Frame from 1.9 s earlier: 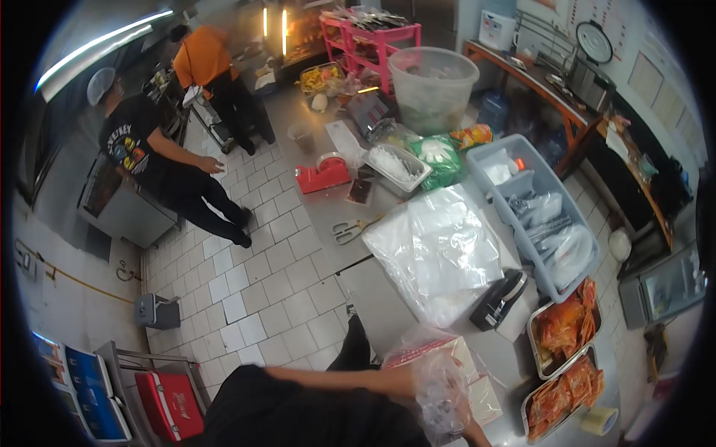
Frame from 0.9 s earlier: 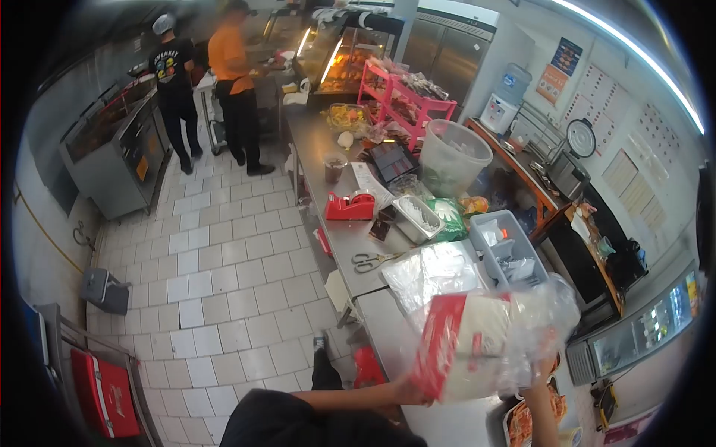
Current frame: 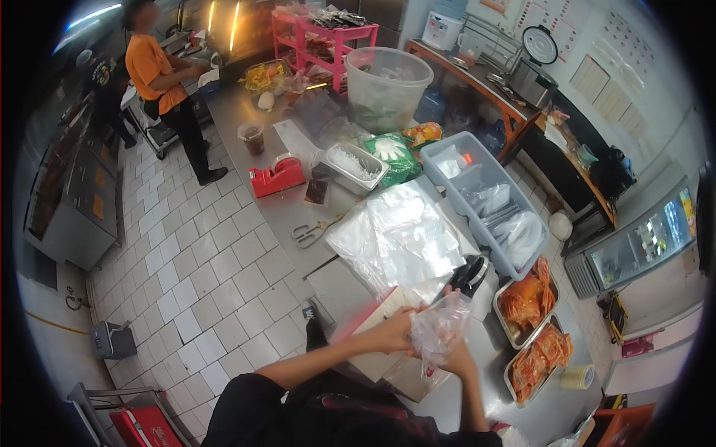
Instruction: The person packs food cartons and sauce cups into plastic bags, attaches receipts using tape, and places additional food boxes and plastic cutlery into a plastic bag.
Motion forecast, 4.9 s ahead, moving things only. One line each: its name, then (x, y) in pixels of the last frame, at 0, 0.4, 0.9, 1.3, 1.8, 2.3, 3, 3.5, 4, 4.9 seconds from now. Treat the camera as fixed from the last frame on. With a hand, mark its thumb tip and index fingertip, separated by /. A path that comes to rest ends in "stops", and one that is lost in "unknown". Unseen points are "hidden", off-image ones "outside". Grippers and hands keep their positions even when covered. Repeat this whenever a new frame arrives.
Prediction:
red and cream food cartons in a clear bag: (401, 344) (389, 328) (381, 324) (391, 338) (399, 347) (396, 349) (400, 346) (400, 344) (401, 343) (395, 347)
white cable tie: hidden hidden (372, 168) (435, 252) (433, 371) (433, 359) (434, 367) (436, 363) (436, 361) hidden
left hand: (417, 348)/(434, 325) (403, 345)/(418, 338) (408, 341)/(417, 334) (404, 349)/(420, 336) (414, 342)/(412, 339) (417, 346)/(419, 329) (408, 360)/(412, 350) (406, 360)/(413, 349) (407, 363)/(415, 352) (321, 177)/(322, 165)
right hand: (420, 350)/(434, 313) (384, 174)/(386, 169) (372, 163)/(377, 161) (424, 249)/(425, 248) (420, 366)/(428, 364) (428, 352)/(428, 355) (432, 365)/(431, 361) (426, 363)/(427, 352) (425, 363)/(425, 355) (431, 360)/(439, 353)

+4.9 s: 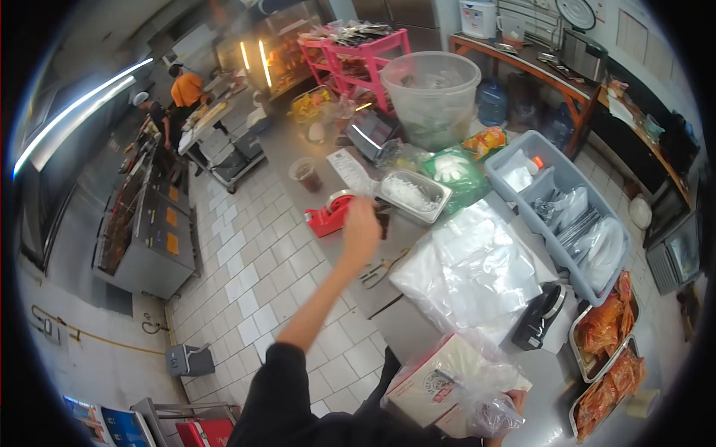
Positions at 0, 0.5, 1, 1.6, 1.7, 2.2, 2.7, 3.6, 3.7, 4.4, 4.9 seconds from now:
red and cream food cartons in a clear bag: (456, 389) (460, 385) (460, 385) (459, 387) (459, 388) (463, 393) (464, 395) (474, 401) (474, 401) (474, 401) (463, 393)
long printed paper receipt: (350, 171) (384, 133) (577, 398) (507, 423) (505, 420) (501, 417) (497, 417) stops
short strip of clear tape: hidden hidden hidden hidden hidden (549, 328) (527, 377) hidden hidden hidden hidden
long strip of clear tape: hidden hidden hidden hidden hidden hidden hidden (555, 333) (557, 344) (587, 409) (482, 408)
left hand: (373, 217)/(373, 204) (409, 163)/(408, 145) (594, 376)/(605, 309) (501, 409)/(512, 392) (497, 411)/(511, 391) (497, 413)/(517, 396) (491, 415)/(512, 405) (546, 353)/(548, 341) (553, 338)/(557, 329) (585, 375)/(588, 374) (434, 433)/(428, 428)
right hand: (494, 402)/(503, 394) (533, 376)/(531, 374) (547, 438)/(553, 429) (533, 354)/(545, 341) (534, 350)/(546, 336) (551, 329)/(547, 329) (537, 379)/(537, 382) (553, 332)/(554, 331) (557, 351)/(562, 351) (588, 442)/(589, 442) (520, 402)/(526, 397)

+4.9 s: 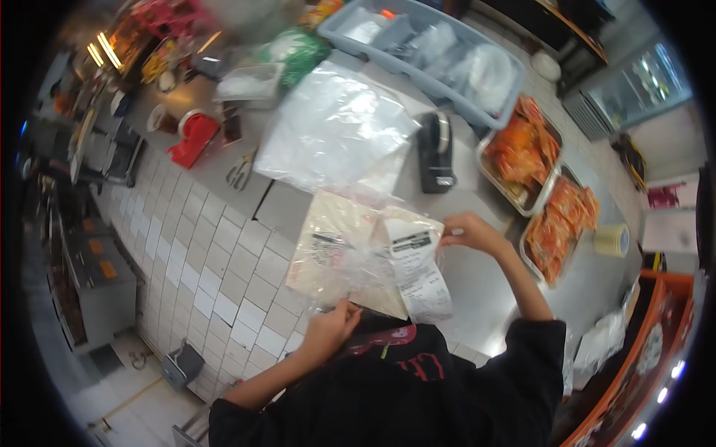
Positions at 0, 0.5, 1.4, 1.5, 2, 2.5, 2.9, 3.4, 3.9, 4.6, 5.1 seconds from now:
red and cream food cartons in a clear bag: (358, 255) (360, 256) (342, 259) stops
small clear plastic bag: hidden (477, 95) (349, 150) (302, 220) (265, 300) (217, 366) (185, 333) (221, 357) (240, 371) (228, 401) (222, 383)
left hand: (358, 314)/(349, 309) (350, 315)/(338, 314) (291, 164)/(320, 157) (282, 168)/(312, 158) (231, 260)/(235, 252) (194, 346)/(172, 338) (183, 350)/(147, 332) (198, 359)/(198, 354) (250, 376)/(232, 376) (224, 421)/(215, 424) (210, 394)/(189, 392)
right hand: (441, 250)/(447, 242) (468, 102)/(478, 115) (368, 168)/(361, 160) (341, 283)/(332, 273) (308, 349)/(305, 342) (189, 327)/(186, 313) (168, 297)/(167, 286) (216, 342)/(208, 336) (237, 363)/(231, 362) (227, 369)/(229, 359) (204, 360)/(196, 359)

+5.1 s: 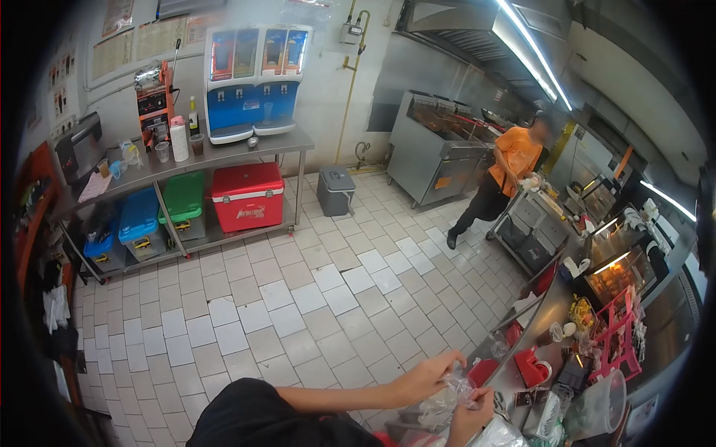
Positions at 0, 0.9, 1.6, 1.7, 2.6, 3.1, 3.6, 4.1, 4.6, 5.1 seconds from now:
sealed plastic cup of brown drink: (550, 334) hidden (552, 332) (552, 332) (528, 383) (531, 381) (531, 381) (556, 367) (561, 373) (532, 411)
small clear plastic bag: (450, 399) (436, 416) (506, 365) (518, 363) (529, 381) (534, 382) (532, 381) (562, 371) (569, 378) (538, 418)
left hand: (447, 380)/(460, 364) (434, 403)/(458, 401) (515, 345)/(502, 359) (527, 340)/(515, 358) (532, 365)/(530, 364) (537, 365)/(536, 367) (537, 365)/(534, 368) (561, 354)/(563, 355) (564, 379)/(575, 377) (541, 418)/(538, 426)
right hand: (472, 396)/(477, 391) (462, 411)/(474, 400) (546, 329)/(561, 322) (546, 331)/(558, 323) (528, 396)/(537, 391) (536, 404)/(542, 402) (534, 400)/(540, 393) (571, 384)/(569, 381) (580, 389)/(580, 386) (541, 425)/(544, 426)

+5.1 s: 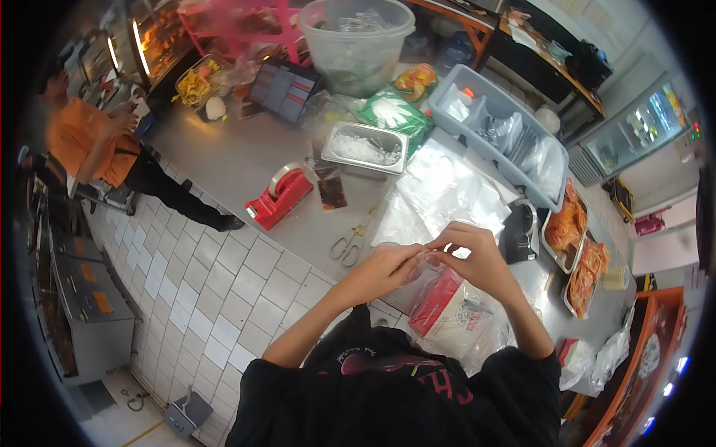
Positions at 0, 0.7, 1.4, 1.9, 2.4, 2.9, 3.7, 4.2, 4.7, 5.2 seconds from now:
sealed plastic cup of brown drink: (394, 263) (411, 272) (426, 269) (426, 275) (431, 271) (426, 275) (427, 252) (433, 253) (450, 262) (467, 276)
small clear plastic bag: (416, 266) (422, 265) (430, 265) (428, 269) (439, 264) (429, 271) (432, 257) (435, 247) (450, 256) (468, 271)
left hand: (417, 257)/(428, 252) (419, 238)/(429, 250) (441, 250)/(441, 258) (435, 242)/(436, 257) (442, 243)/(441, 257) (432, 261)/(440, 260) (412, 266)/(417, 258) (430, 226)/(426, 235) (449, 255)/(452, 249) (463, 269)/(457, 265)
right hand: (435, 258)/(436, 250) (459, 267)/(459, 266) (439, 275)/(435, 263) (449, 264)/(446, 260) (441, 262)/(451, 245) (446, 269)/(446, 261) (469, 252)/(467, 244) (455, 235)/(453, 241) (456, 254)/(450, 248) (533, 315)/(544, 304)

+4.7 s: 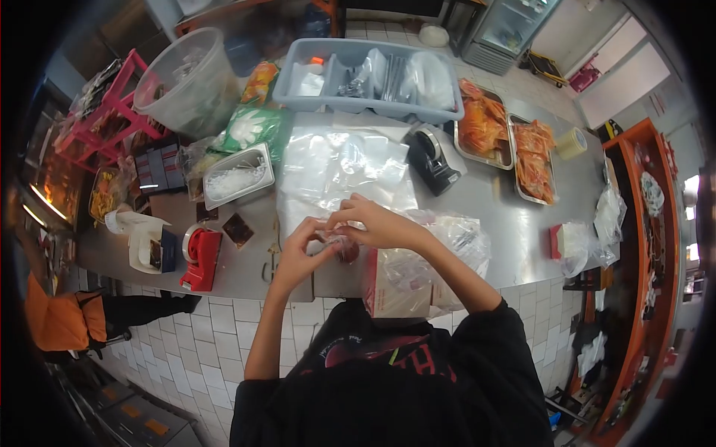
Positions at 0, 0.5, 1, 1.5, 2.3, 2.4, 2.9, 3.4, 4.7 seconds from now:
red and cream food cartons in a clear bag: (423, 268) (423, 265) (423, 266) (422, 271) (393, 274) (390, 275) (409, 279) (419, 268) (419, 261)
sealed plastic cup of brown drink: (339, 242) (362, 248) (340, 252) (402, 199) (395, 196) (392, 195) (416, 195) (439, 196) hidden
small clear plastic bag: (336, 238) (360, 243) (339, 249) (409, 205) (396, 198) (393, 198) (420, 184) (439, 201) hidden
white cable tie: hidden hidden hidden hidden hidden (249, 159) (316, 115) (473, 254) hidden
left hand: (332, 238)/(335, 230) (351, 245)/(344, 244) (344, 247)/(348, 257) (461, 273)/(467, 222) (418, 281)/(424, 268) (423, 269)/(427, 258) (435, 220)/(425, 207) (429, 194)/(428, 214) (391, 187)/(407, 188)
right hand: (341, 232)/(332, 230) (471, 243)/(478, 226) (402, 273)/(414, 248) (451, 282)/(443, 268) (258, 157)/(257, 156) (258, 159)/(255, 159) (308, 115)/(309, 112) (477, 254)/(480, 256) (434, 240)/(434, 241)

